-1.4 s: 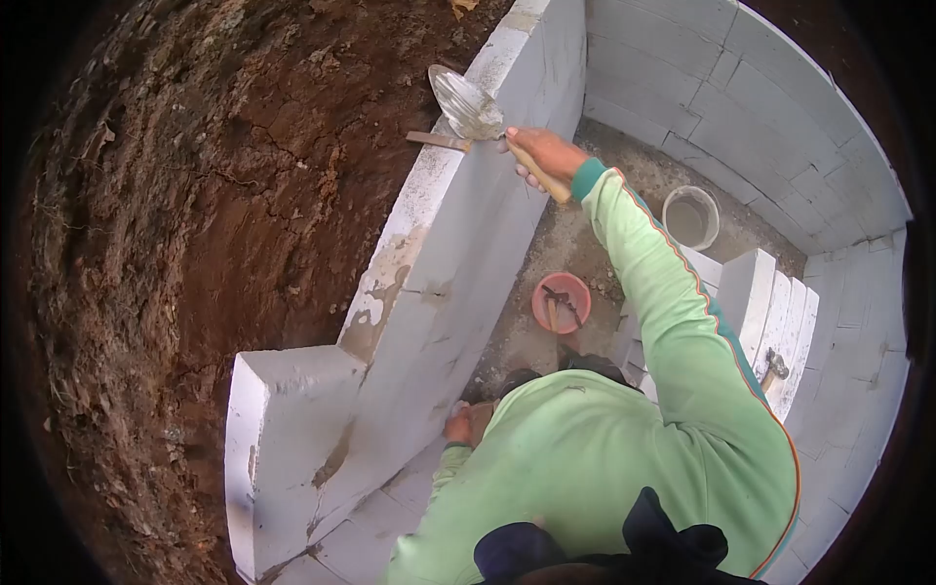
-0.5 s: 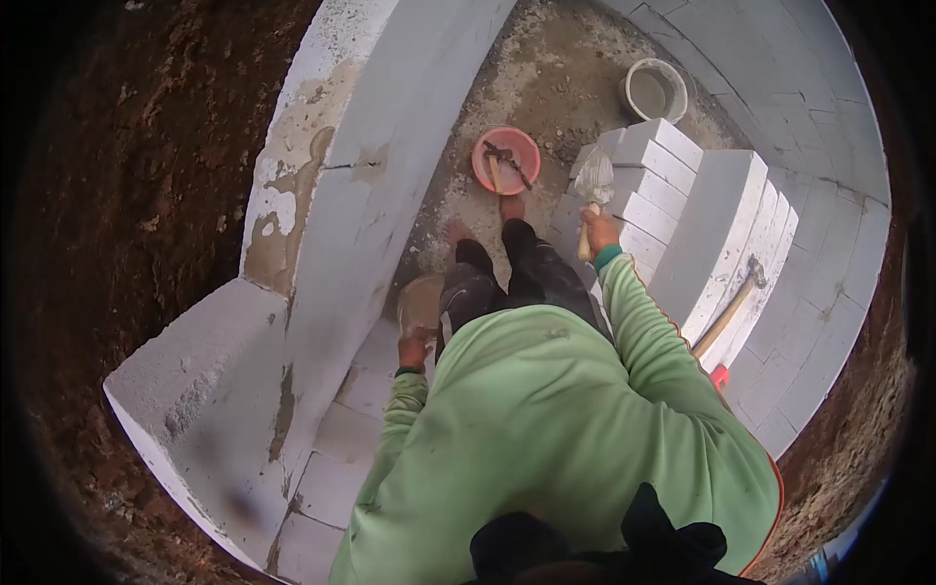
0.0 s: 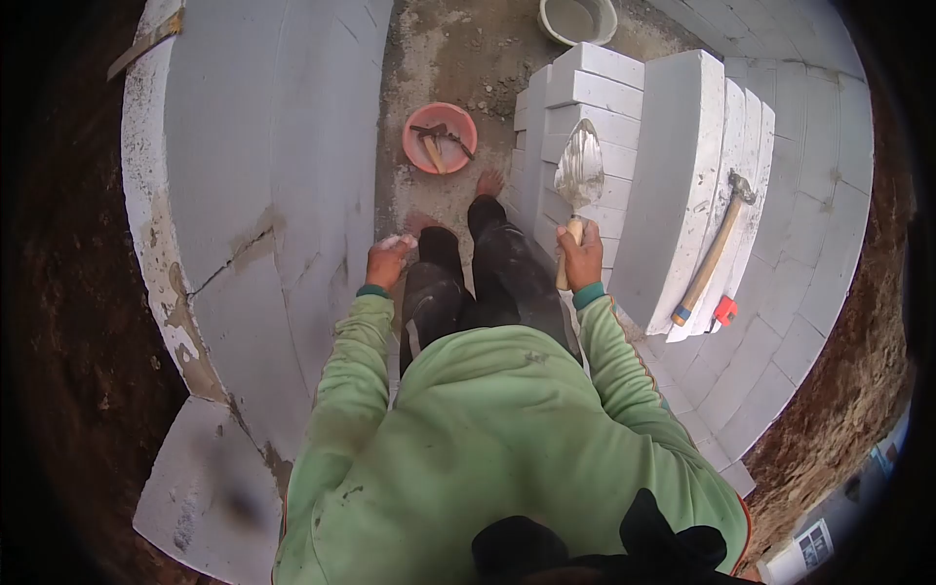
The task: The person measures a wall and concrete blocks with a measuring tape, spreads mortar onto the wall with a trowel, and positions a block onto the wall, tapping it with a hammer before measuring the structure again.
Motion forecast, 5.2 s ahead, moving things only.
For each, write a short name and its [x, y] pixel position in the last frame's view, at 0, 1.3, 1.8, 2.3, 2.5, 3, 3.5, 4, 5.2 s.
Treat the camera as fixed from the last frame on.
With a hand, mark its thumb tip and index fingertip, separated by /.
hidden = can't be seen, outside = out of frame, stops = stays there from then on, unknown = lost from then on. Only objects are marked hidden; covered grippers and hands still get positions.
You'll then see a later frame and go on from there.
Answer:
steel trowel with wooden handle: [578, 187] [624, 152] stops
red tape measure: [724, 310] [724, 310] [731, 309] [737, 314] [665, 308] [527, 349] [357, 436] [311, 516] [289, 477]
left hand: [405, 237]/[407, 234] [516, 193]/[509, 176] [669, 295]/[702, 261] [637, 367]/[653, 313] [652, 387]/[681, 334] [551, 386]/[535, 340] [375, 445]/[337, 422] [335, 506]/[299, 516] [305, 484]/[266, 490]
right hand: [558, 230]/[568, 227] [690, 290]/[709, 283] [720, 298]/[735, 295] [757, 321]/[755, 313] [691, 314]/[688, 307] [547, 361]/[543, 342] [304, 166]/[310, 158] [157, 48]/[180, 34] [176, 13]/[192, 4]

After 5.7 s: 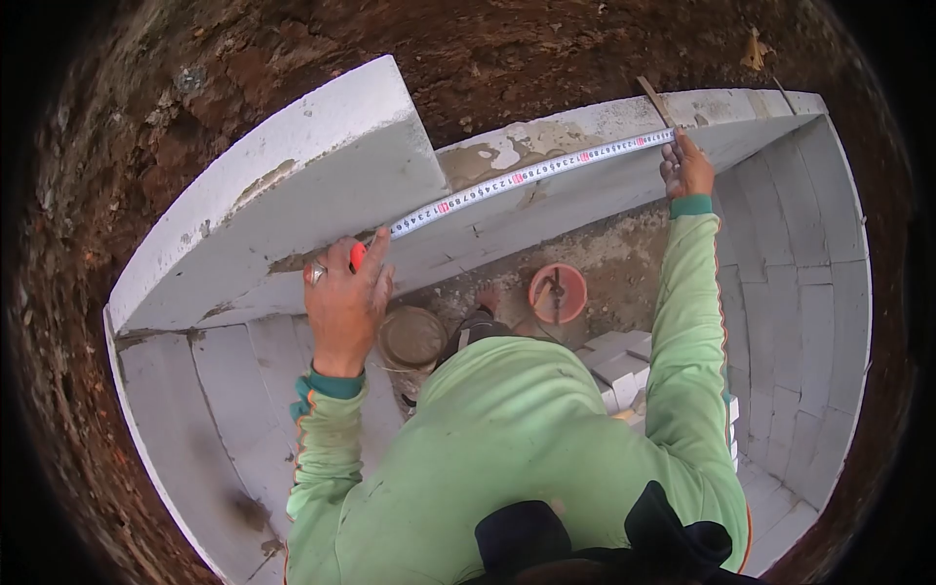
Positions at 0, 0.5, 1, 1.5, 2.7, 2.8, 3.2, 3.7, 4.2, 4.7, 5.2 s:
red tape measure: [358, 256] [358, 254] [357, 256] [357, 261] [533, 339] [531, 331] [596, 358] [649, 378] [724, 392] [729, 403] [726, 401]
long white concrete block: [666, 450] [666, 450] [666, 450] [666, 450] [666, 450] [666, 450] [666, 450] [666, 450] [661, 467] [657, 469] [647, 458]
left hand: [382, 276]/[383, 233] [383, 275]/[384, 233] [384, 279]/[382, 237] [378, 287]/[383, 241] [521, 328]/[515, 324] [537, 335]/[531, 329] [610, 362]/[602, 360] [665, 381]/[660, 381] [734, 399]/[730, 398] [734, 414]/[729, 411] [733, 412]/[729, 409]
right hand: [678, 129]/[677, 133] [677, 130]/[677, 135] [676, 129]/[676, 134] [678, 130]/[679, 137] [669, 416]/[670, 411] [653, 465]/[658, 467] [605, 530]/[610, 532] [598, 524]/[609, 531] [561, 512]/[537, 535] [564, 515]/[548, 515] [585, 530]/[592, 541]

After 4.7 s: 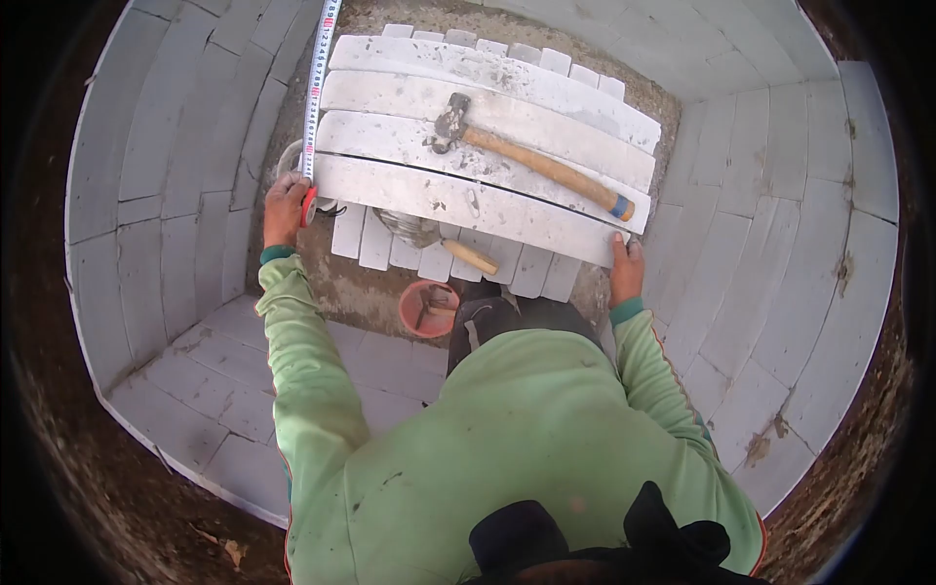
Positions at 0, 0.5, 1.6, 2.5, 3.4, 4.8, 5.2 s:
red tape measure: [309, 205] [312, 202] [312, 223] [425, 337] [320, 340] [365, 283] [358, 277]
hammer with wooden handle: [535, 158] [530, 146] [456, 66] stops
long white concrete block: [465, 202] [469, 198] [475, 214] [567, 138] [560, 145] [547, 138] [547, 138]
left hand: [305, 180]/[311, 184] [305, 179]/[310, 180] [301, 198]/[309, 202] [412, 311]/[424, 309] [318, 316]/[321, 317] [372, 289]/[349, 282] [366, 277]/[355, 273]
right hand: [612, 236]/[623, 228] [613, 195]/[619, 167] [644, 250]/[631, 248] [749, 70]/[733, 66] [644, 236]/[640, 193] [686, 106]/[689, 91] [695, 103]/[697, 92]

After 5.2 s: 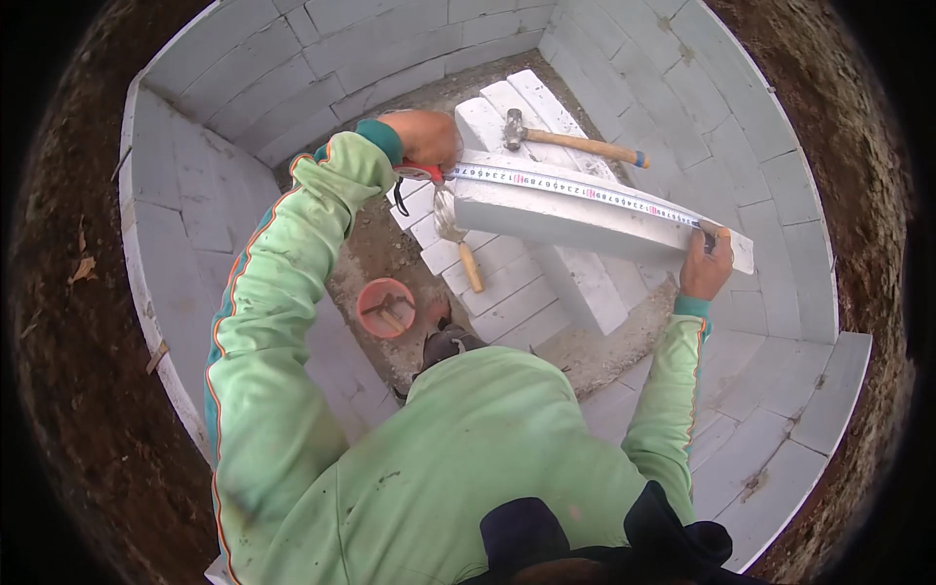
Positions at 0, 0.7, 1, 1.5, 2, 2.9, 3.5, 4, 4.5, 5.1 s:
steel trowel with wooden handle: [458, 240] [458, 240] [458, 240] [458, 240] [458, 240] [580, 372] [773, 259] [819, 297] [820, 294] [719, 270]
red tape measure: [431, 173] [435, 172] [435, 173] [435, 195] [411, 352] [426, 189] [439, 206] stops
long white concrete block: [592, 209] [592, 209] [592, 209] [592, 209] [592, 209] [592, 209] [609, 220] [621, 224] [618, 218] [591, 202]
left hand: [445, 169]/[436, 166] [452, 168]/[442, 168] [445, 170]/[441, 165] [436, 199]/[427, 198] [426, 327]/[418, 328] [432, 195]/[425, 170] [465, 138]/[480, 137] [462, 140]/[472, 138] stops
right hand: [700, 232]/[705, 227] [694, 234]/[698, 229] [696, 220]/[699, 214] [689, 286]/[698, 279] [613, 226]/[614, 215] [573, 417]/[580, 422] [744, 330]/[772, 309] [780, 342]/[813, 327] [774, 338]/[808, 324] [730, 326]/[753, 300]

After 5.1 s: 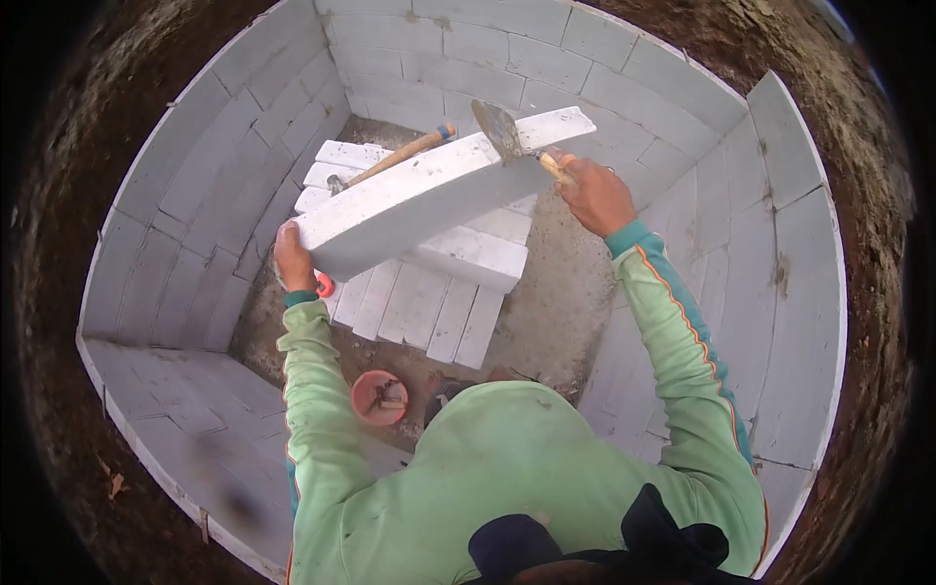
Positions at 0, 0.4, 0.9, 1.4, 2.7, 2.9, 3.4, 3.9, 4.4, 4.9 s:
steel trowel with wooden handle: [512, 143] [506, 141] [561, 55] [496, 144] [515, 140] [516, 103] [524, 84] [495, 94] [526, 65] [497, 139]
right hand: [567, 170]/[565, 133] [561, 187]/[558, 150] [562, 145]/[577, 102] [549, 184]/[548, 147] [564, 177]/[574, 140] [564, 172]/[569, 132] [565, 155]/[572, 119] [549, 169]/[549, 121] [539, 154]/[549, 112] [544, 172]/[531, 125]

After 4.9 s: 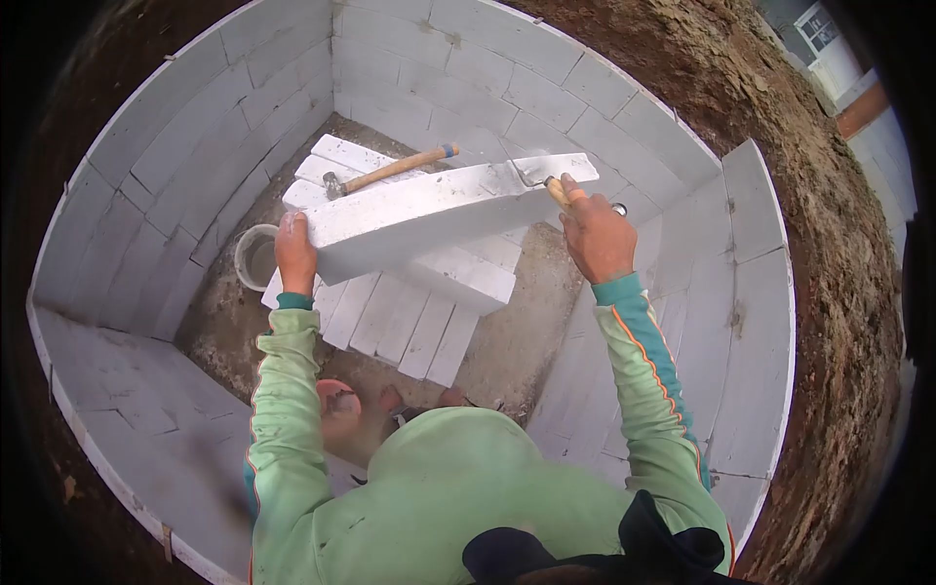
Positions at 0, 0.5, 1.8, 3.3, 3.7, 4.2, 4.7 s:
steel trowel with wooden handle: [532, 175] [586, 112] [583, 111] [548, 168] [585, 126] [558, 164] [570, 126]
right hand: [573, 215]/[570, 170] [588, 201]/[611, 165] [593, 193]/[611, 159] [576, 221]/[583, 194] [600, 204]/[620, 175] [610, 188]/[592, 159] [589, 198]/[599, 169]

